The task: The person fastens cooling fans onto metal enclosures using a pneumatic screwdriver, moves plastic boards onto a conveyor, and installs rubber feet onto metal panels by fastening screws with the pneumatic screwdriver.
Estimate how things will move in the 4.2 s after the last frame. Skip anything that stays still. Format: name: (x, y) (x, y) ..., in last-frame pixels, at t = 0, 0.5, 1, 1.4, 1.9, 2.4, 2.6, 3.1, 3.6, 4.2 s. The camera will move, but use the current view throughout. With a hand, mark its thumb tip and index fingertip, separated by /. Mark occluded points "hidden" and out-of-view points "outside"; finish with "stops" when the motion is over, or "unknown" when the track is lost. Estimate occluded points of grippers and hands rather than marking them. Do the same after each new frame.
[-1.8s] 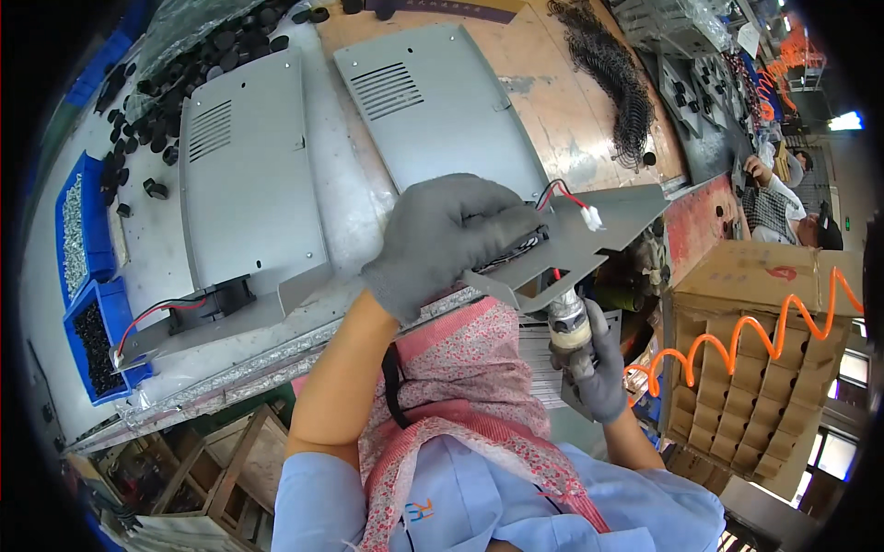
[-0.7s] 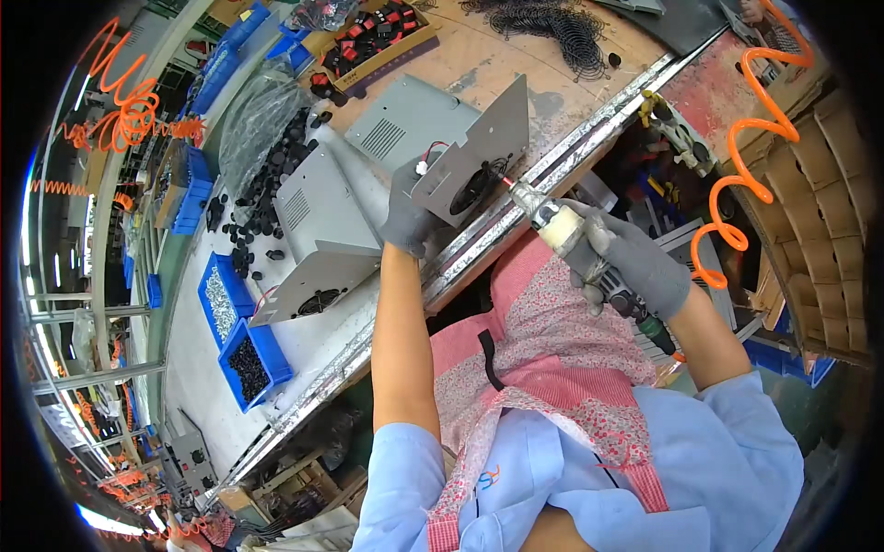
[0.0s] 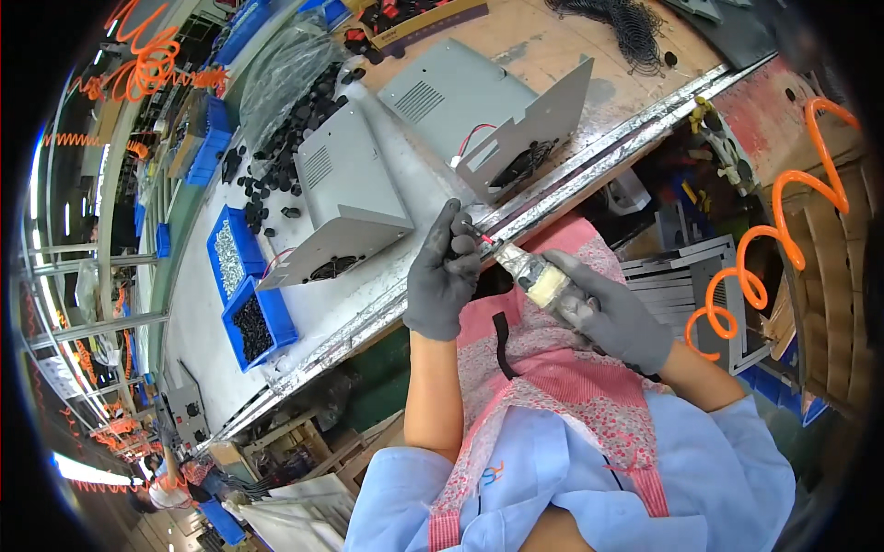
pneumatic screwdriver: (550, 287) (549, 293) (552, 288) (548, 293) (549, 285) (547, 285) (549, 288) (553, 293) (550, 212) (531, 218)
left hand: (436, 226)/(454, 203) (431, 227)/(460, 211) (452, 221)/(468, 204) (438, 212)/(471, 219) (456, 212)/(477, 218) (438, 202)/(467, 210) (439, 205)/(467, 210) (443, 212)/(470, 207) (491, 195)/(485, 146) (498, 206)/(493, 178)
right hand: (567, 307)/(551, 263) (565, 314)/(550, 263) (569, 311)/(555, 258) (561, 314)/(547, 264) (565, 304)/(549, 256) (558, 303)/(545, 253) (562, 301)/(546, 259) (571, 301)/(537, 272) (583, 226)/(561, 185) (558, 240)/(532, 190)

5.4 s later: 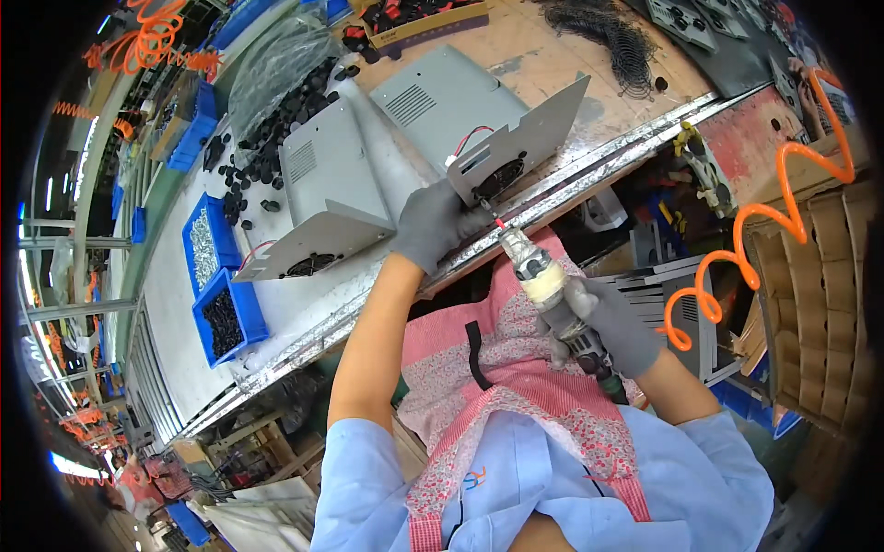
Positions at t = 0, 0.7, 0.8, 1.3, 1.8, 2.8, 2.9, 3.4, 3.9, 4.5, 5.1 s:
pneumatic screwdriver: (548, 288) (553, 288) (554, 293) (543, 302) (541, 306) (531, 315) (532, 315) (535, 305) (542, 298) (543, 282) (544, 295)
handful of black screws: hidden hidden (427, 231) (452, 251) (447, 244) (447, 247) (447, 247) (460, 246) (467, 244) (452, 239) (436, 235)
left hand: (490, 214)/(475, 189) (460, 205)/(459, 198) (417, 208)/(442, 201) (435, 240)/(456, 213) (431, 228)/(456, 215) (423, 228)/(456, 222) (423, 228)/(456, 223) (442, 241)/(462, 207) (442, 219)/(474, 210) (452, 189)/(470, 189) (420, 202)/(453, 196)
right hand: (570, 287)/(544, 299) (572, 292)/(548, 302) (564, 307)/(553, 293) (549, 322)/(545, 290) (548, 326)/(543, 295) (538, 333)/(529, 315) (538, 332)/(528, 314) (540, 326)/(536, 298) (543, 325)/(545, 289) (544, 296)/(544, 275) (551, 305)/(544, 294)

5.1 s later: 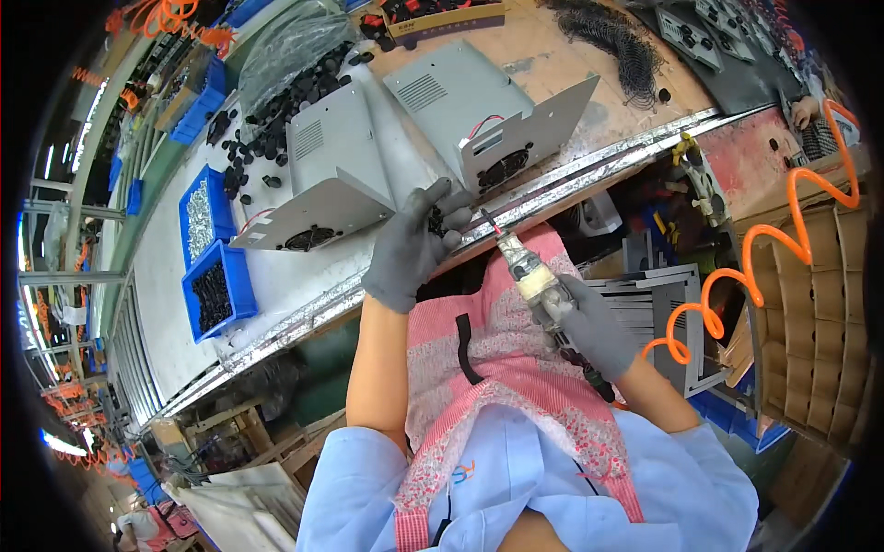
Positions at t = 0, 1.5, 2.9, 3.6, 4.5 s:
pneumatic screwdriver: (539, 286) (580, 262) (582, 239) (582, 235) (603, 248)
left hand: (423, 186)/(456, 184) (447, 189)/(452, 179) (502, 194)/(488, 173) (503, 194)/(491, 172) (378, 228)/(366, 216)
right hand: (546, 295)/(538, 285) (582, 275)/(571, 267) (603, 236)/(584, 251) (607, 239)/(590, 239) (646, 242)/(623, 249)

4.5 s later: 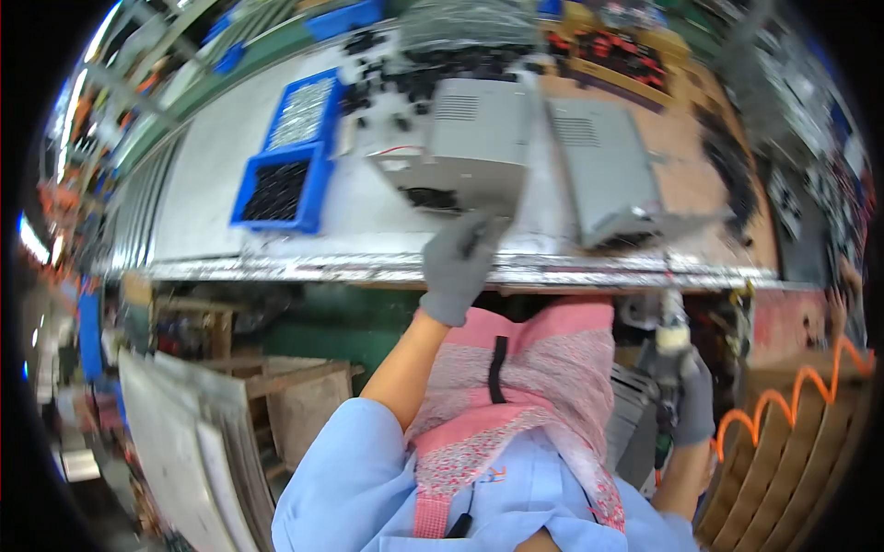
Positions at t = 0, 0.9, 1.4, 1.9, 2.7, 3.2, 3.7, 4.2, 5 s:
pneumatic screwdriver: (671, 341) (746, 342) (767, 314) (759, 277) stops
gray metal enclosure with fan: (617, 186) (617, 186) (617, 186) (603, 192) (581, 217) (575, 209) (594, 194) (596, 193) (595, 183)
red and black rocker switch: hidden hidden hidden hidden hidden (657, 51) (684, 284) (603, 262) hidden
red and black rocker switch: hidden hidden hidden hidden hidden hidden (673, 308) (582, 308) (582, 312)
left hand: (495, 227)/(486, 209) (272, 205)/(285, 183) (550, 252)/(552, 225) (591, 259)/(586, 228) (553, 305)/(549, 253) (550, 285)/(548, 242) (580, 266)/(570, 229) (617, 280)/(611, 231) (616, 262)/(615, 231)
right hand: (693, 350)/(668, 348) (733, 359)/(748, 352) (762, 313)/(768, 309) (704, 206)/(713, 200) (619, 63)/(612, 43) (647, 59)/(649, 52) (691, 288)/(664, 296) (618, 261)/(589, 259) (593, 257)/(575, 275)

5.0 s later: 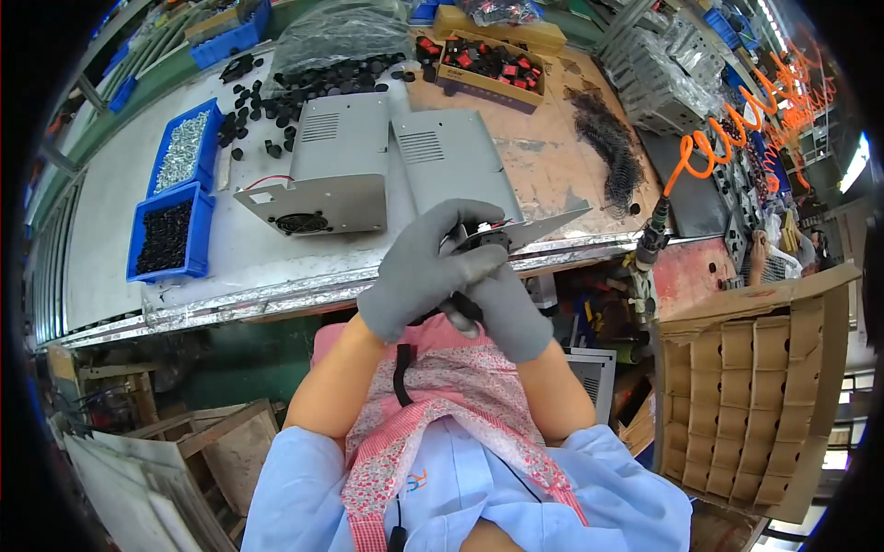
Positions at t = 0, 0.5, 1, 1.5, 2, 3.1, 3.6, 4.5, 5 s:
gray metal enclosure with fan: (333, 168) (333, 168) (333, 168) (333, 168) (333, 168) (294, 155) (299, 149) (302, 177) (73, 221)
red and black rocker switch: hidden hidden (494, 256) (481, 237) stops
red and black rocker switch: (467, 306) (517, 281) (536, 243) (539, 268) (404, 248) (295, 198) (302, 187) hidden hidden
left hand: (489, 253)/(487, 223) (494, 251)/(480, 214) (503, 244)/(481, 192) (451, 247)/(439, 211) (382, 262)/(381, 236) (281, 199)/(289, 170) (268, 191)/(272, 154) (291, 237)/(297, 224) (77, 246)/(68, 241)
right hand: (467, 252)/(454, 271) (485, 278)/(494, 266) (507, 242)/(513, 211) (503, 270)/(523, 216) (405, 296)/(415, 245) (292, 209)/(279, 173) (292, 200)/(290, 170) (551, 266)/(565, 255) (568, 255)/(567, 251)

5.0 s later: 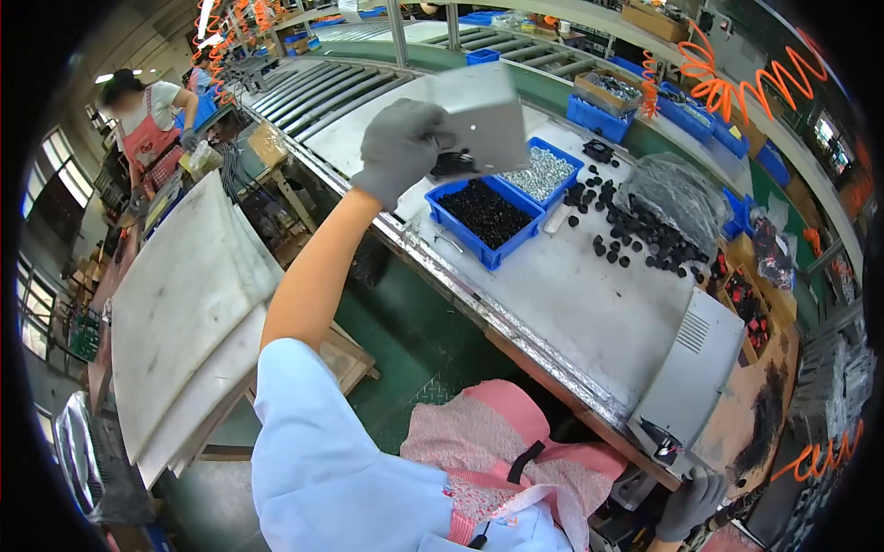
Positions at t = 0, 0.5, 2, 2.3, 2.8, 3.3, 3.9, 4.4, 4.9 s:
gray metal enclosure with fan: (685, 389) (661, 323) (306, 99) stops
gray metal enclosure with fan: (472, 124) (278, 102) stops
red and black rocker switch: (664, 453) (632, 396) (366, 102) (366, 102) hidden hidden hidden hidden hidden
white plastic board: (366, 138) (366, 138) (391, 134) (315, 99) stops
white plastic board: (180, 304) (180, 304) (180, 304) (180, 304) (180, 304) (180, 304) (174, 318) (160, 323) (152, 336)
left hand: (444, 136)/(442, 123) (549, 194)/(565, 154) (372, 190)/(361, 175) (372, 196)/(364, 189) (405, 228)/(395, 215) (290, 307)/(315, 298) (255, 301)/(233, 295) (221, 353)/(199, 348) (174, 422)/(198, 433)
right hand: (695, 475)/(699, 471) (686, 420)/(686, 408) (586, 388)/(591, 374) (585, 387)/(592, 373) (584, 380)/(589, 368) (588, 377)/(593, 366) (587, 378)/(592, 367) (588, 376)/(592, 366) (593, 372)/(595, 361)

